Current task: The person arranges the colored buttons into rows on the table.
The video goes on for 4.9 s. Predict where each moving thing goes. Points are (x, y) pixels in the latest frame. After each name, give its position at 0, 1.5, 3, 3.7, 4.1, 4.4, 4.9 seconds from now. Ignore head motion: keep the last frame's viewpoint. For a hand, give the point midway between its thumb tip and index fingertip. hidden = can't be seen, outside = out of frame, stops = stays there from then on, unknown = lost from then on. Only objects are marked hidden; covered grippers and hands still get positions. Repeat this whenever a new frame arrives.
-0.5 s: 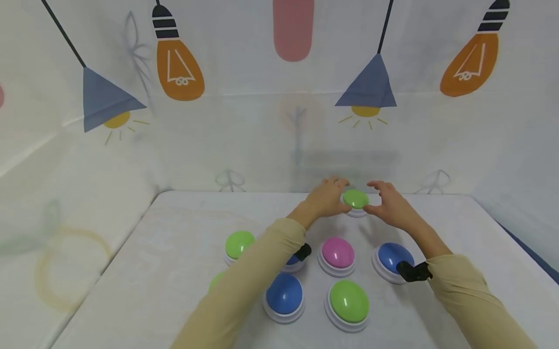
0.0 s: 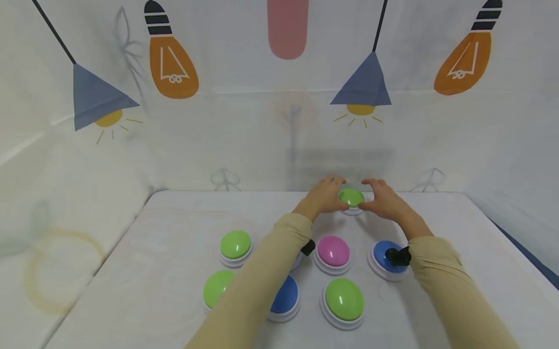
left hand: (350, 195) (351, 202) (348, 202) (345, 204) (343, 203) (345, 205) (351, 211)
right hand: (364, 194) (359, 200) (358, 201) (354, 202) (354, 202) (355, 202) (363, 208)

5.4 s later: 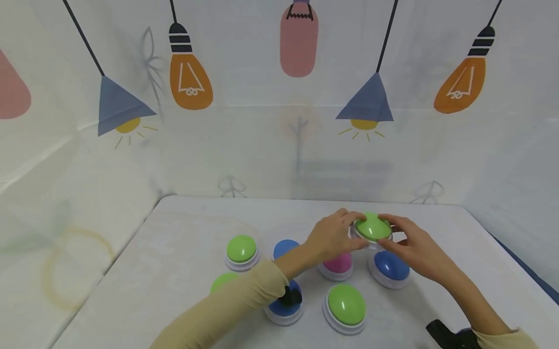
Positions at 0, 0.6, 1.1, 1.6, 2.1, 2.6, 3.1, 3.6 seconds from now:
green button with white base: (373, 229) (397, 260) (413, 293) (416, 316) (416, 320) (412, 318) stops
left hand: (370, 234) (397, 266) (414, 303) (418, 326) (414, 327) (410, 323) (398, 317) (365, 288)
right hand: (383, 230) (409, 262) (424, 298) (425, 321) (424, 326) (422, 325) (417, 319) (420, 289)

